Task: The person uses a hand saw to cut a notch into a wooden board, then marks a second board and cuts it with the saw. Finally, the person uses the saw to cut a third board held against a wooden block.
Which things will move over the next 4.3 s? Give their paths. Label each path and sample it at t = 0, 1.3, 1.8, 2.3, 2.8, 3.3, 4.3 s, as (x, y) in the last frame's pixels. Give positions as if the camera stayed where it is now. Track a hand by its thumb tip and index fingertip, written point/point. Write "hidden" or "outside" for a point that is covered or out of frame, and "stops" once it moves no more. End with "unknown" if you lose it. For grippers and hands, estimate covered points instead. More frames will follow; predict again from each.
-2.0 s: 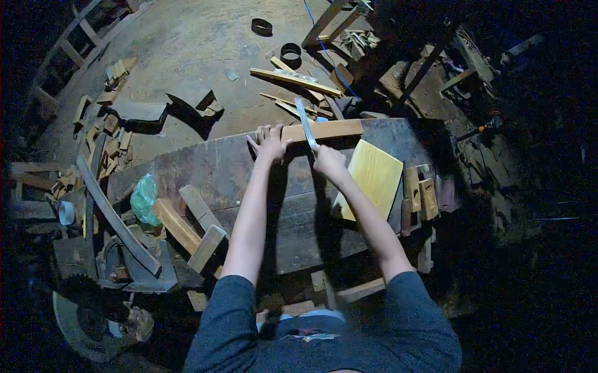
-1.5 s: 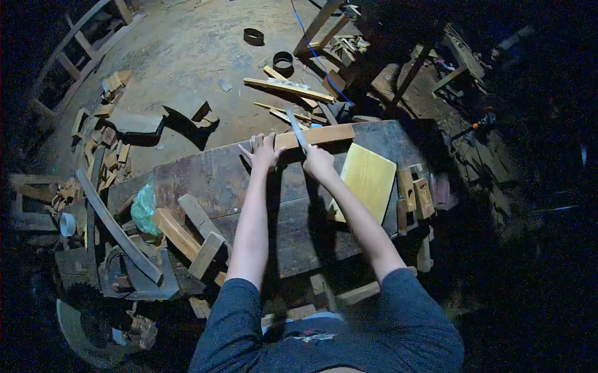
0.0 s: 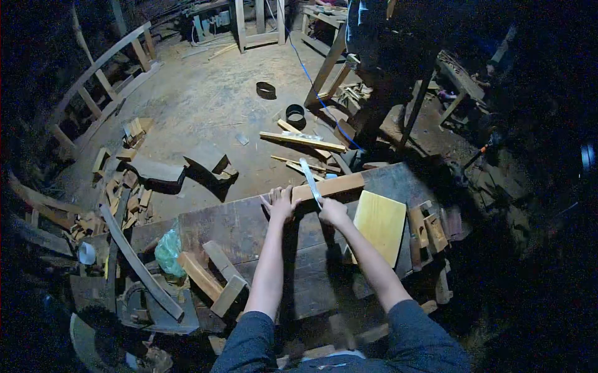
hand saw with a narrow blade: (312, 185) (308, 176) (322, 208) (307, 175) (341, 217) (362, 202) (319, 176)
right hand: (324, 213)/(319, 203) (309, 191)/(311, 186) (345, 241)/(335, 224) (308, 190)/(311, 186) (354, 243)/(350, 226) (370, 223)/(371, 203) (323, 187)/(323, 183)

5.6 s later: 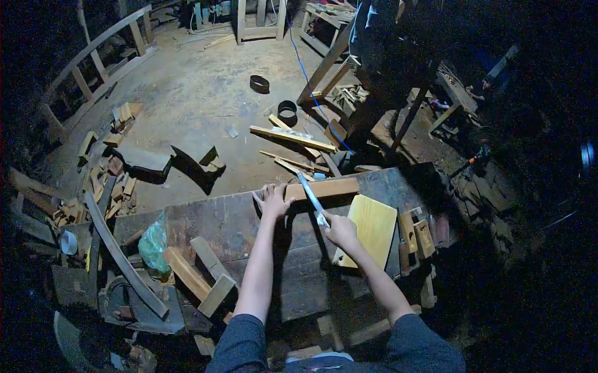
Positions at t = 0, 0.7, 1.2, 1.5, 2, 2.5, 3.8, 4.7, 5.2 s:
hand saw with a narrow blade: (312, 198) (313, 207) (295, 178) (305, 195) (300, 183) (304, 193) (308, 207) (313, 205) (307, 193)
right hand: (330, 229)/(324, 215) (331, 235)/(325, 221) (303, 193)/(300, 187) (322, 226)/(318, 217) (312, 211)/(306, 201) (321, 222)/(316, 210) (328, 238)/(321, 226) (335, 239)/(328, 223) (328, 224)/(318, 210)

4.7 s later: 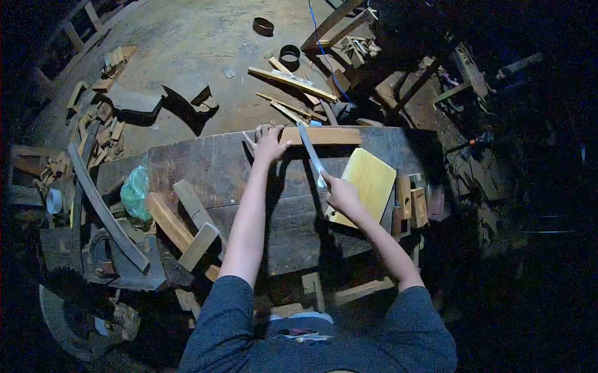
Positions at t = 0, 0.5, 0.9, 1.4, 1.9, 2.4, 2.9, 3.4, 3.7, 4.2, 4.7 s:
hand saw with a narrow blade: (311, 152) (306, 138) (301, 127) (310, 139) (298, 123) (335, 163) (344, 142) (323, 126) (322, 124) (328, 136) (326, 129)
right hand: (331, 192)/(325, 174) (326, 175)/(317, 159) (315, 151)/(307, 140) (328, 164)/(321, 152) (304, 133)/(302, 127) (354, 193)/(356, 176) (360, 180)/(363, 166) (339, 151)/(335, 145) (327, 138)/(328, 133) (345, 166)/(340, 156) (338, 151)/(334, 143)

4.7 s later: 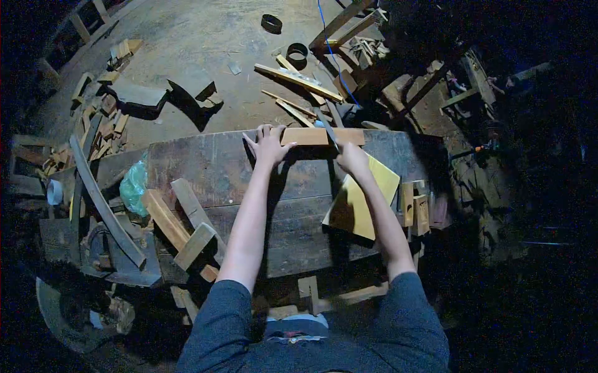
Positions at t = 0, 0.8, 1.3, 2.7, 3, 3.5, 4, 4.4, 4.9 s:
hand saw with a narrow blade: (330, 131) (330, 125) (329, 125) (340, 151) (331, 119) (327, 155) (311, 125) (321, 154) (346, 161)
right hand: (341, 155)/(337, 146) (341, 157)/(337, 147) (330, 138)/(332, 134) (358, 180)/(350, 163) (326, 135)/(328, 133) (352, 197)/(342, 175) (311, 136)/(310, 132) (338, 192)/(336, 175) (361, 192)/(363, 170)

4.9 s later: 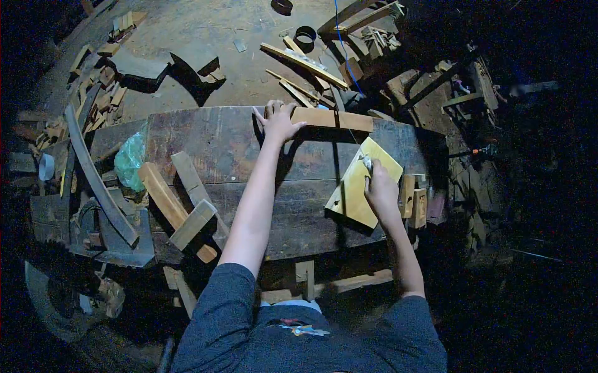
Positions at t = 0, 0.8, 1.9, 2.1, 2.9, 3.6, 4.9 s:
hand saw with a narrow blade: (359, 146) (314, 104) (309, 105) (321, 131) (315, 110) (307, 103) (311, 259)
left hand: (303, 124)/(294, 106) (304, 126)/(293, 107) (304, 126)/(294, 107) (304, 126)/(294, 107) (304, 124)/(293, 107) (303, 126)/(292, 107) (203, 284)/(189, 275)
right hand: (371, 179)/(375, 157) (329, 124)/(326, 117) (317, 130)/(319, 124) (344, 171)/(339, 159) (328, 138)/(326, 134) (308, 116)/(313, 113) (303, 286)/(301, 283)

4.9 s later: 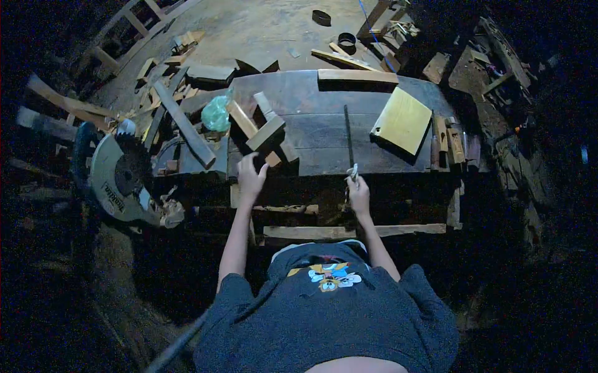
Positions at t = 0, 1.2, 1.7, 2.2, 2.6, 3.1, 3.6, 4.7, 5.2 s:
hand saw with a narrow blade: (355, 151) (292, 163) (287, 153) (284, 147) (272, 132) (285, 146) (284, 152) (282, 144) (285, 149)
left hand: (266, 165)/(256, 154) (269, 150)/(259, 131) (266, 146)/(260, 133) (265, 145)/(261, 132) (266, 146)/(260, 132) (266, 144)/(260, 131) (267, 147)/(259, 132) (266, 140)/(259, 128) (269, 151)/(264, 134)
right hand: (350, 179)/(349, 179) (308, 194)/(313, 188) (304, 184)/(309, 178) (307, 177)/(310, 173) (287, 154)/(292, 151) (308, 171)/(311, 168) (299, 175)/(301, 173) (298, 169)/(301, 169) (296, 171)/(299, 171)

